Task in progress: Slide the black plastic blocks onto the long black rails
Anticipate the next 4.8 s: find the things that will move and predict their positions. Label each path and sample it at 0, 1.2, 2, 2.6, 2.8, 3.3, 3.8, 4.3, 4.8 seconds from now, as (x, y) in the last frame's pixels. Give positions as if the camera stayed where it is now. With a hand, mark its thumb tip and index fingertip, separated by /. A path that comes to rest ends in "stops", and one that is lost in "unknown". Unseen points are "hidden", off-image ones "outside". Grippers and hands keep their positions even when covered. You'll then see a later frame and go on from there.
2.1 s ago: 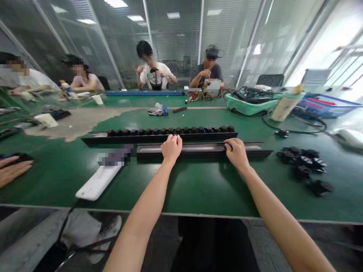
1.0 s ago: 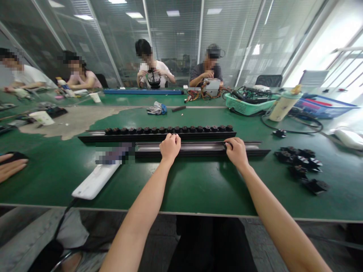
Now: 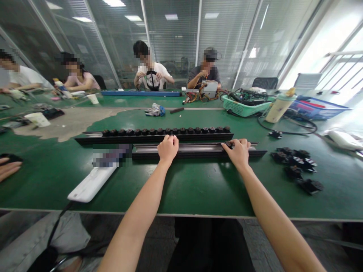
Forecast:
black plastic block: (230, 145) (232, 144) (233, 144) (235, 144) stops
right hand: (223, 143)/(228, 144) (226, 141)/(229, 144) (227, 142)/(230, 144) (230, 141)/(233, 144) (230, 142)/(233, 144) (231, 142)/(234, 144) stops

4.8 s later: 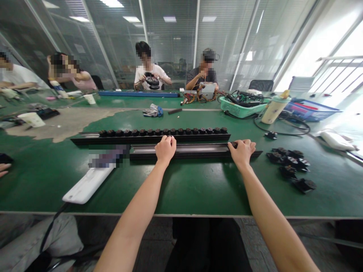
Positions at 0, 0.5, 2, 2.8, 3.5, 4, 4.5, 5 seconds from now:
black plastic block: (235, 145) (236, 145) (239, 145) (241, 145) (242, 144) stops
right hand: (230, 143)/(232, 145) (231, 143)/(234, 145) (234, 143)/(237, 144) (236, 143)/(239, 145) (238, 143)/(241, 145) (239, 143)/(243, 144) stops

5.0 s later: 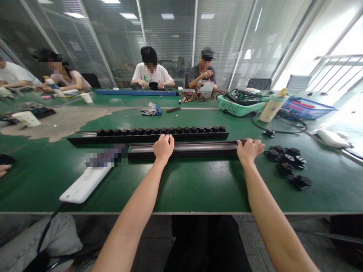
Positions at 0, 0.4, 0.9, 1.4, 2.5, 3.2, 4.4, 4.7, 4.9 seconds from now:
black plastic block: (243, 143) (244, 142) (244, 142) (246, 142) (246, 143) (247, 143) (250, 143) stops
right hand: (240, 141)/(244, 142) (241, 141)/(245, 142) (240, 141)/(243, 143) (238, 141)/(244, 144) (240, 142)/(245, 143) (241, 140)/(246, 143) (246, 141)/(249, 142) stops

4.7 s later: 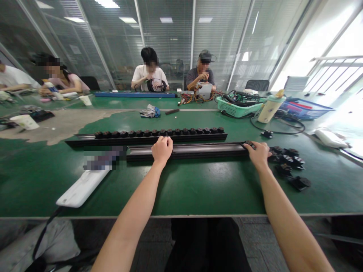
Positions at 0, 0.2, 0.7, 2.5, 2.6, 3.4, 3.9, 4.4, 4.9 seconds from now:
black plastic block: (250, 144) (251, 144) (252, 144) hidden (265, 146) (270, 150) stops
left hand: (169, 139)/(169, 144) (169, 138)/(169, 144) (169, 138)/(169, 144) (169, 139)/(169, 144) (169, 139)/(169, 144) (169, 139)/(169, 144) (169, 137)/(168, 143) (159, 137)/(161, 142) (159, 139)/(161, 144)

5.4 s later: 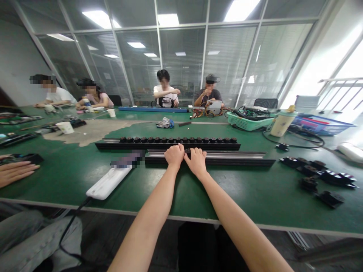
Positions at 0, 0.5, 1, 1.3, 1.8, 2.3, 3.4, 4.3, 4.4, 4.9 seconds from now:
black plastic block: (188, 153) (188, 152) (188, 153) (189, 153) (189, 152) (192, 153) (196, 151) stops
right hand: (186, 154)/(189, 154) (187, 153)/(189, 154) (186, 153)/(189, 152) (187, 153)/(189, 152) (188, 153)/(191, 153) (190, 153)/(193, 152) (194, 152)/(197, 151) (196, 152)/(198, 151) stops

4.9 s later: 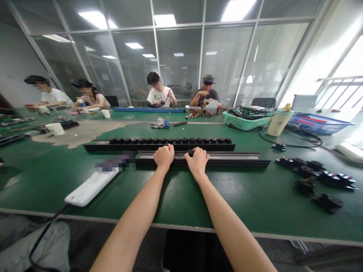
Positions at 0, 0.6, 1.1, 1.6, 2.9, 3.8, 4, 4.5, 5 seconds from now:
black plastic block: (191, 153) (192, 153) (194, 152) (195, 152) (197, 153) (198, 152) (198, 153) stops
right hand: (189, 153)/(191, 152) (190, 154)/(193, 152) (192, 153)/(196, 151) (193, 153)/(196, 151) (194, 154)/(200, 152) (193, 155)/(199, 152) (195, 155)/(199, 152) (195, 155)/(200, 150) (198, 154)/(202, 154)

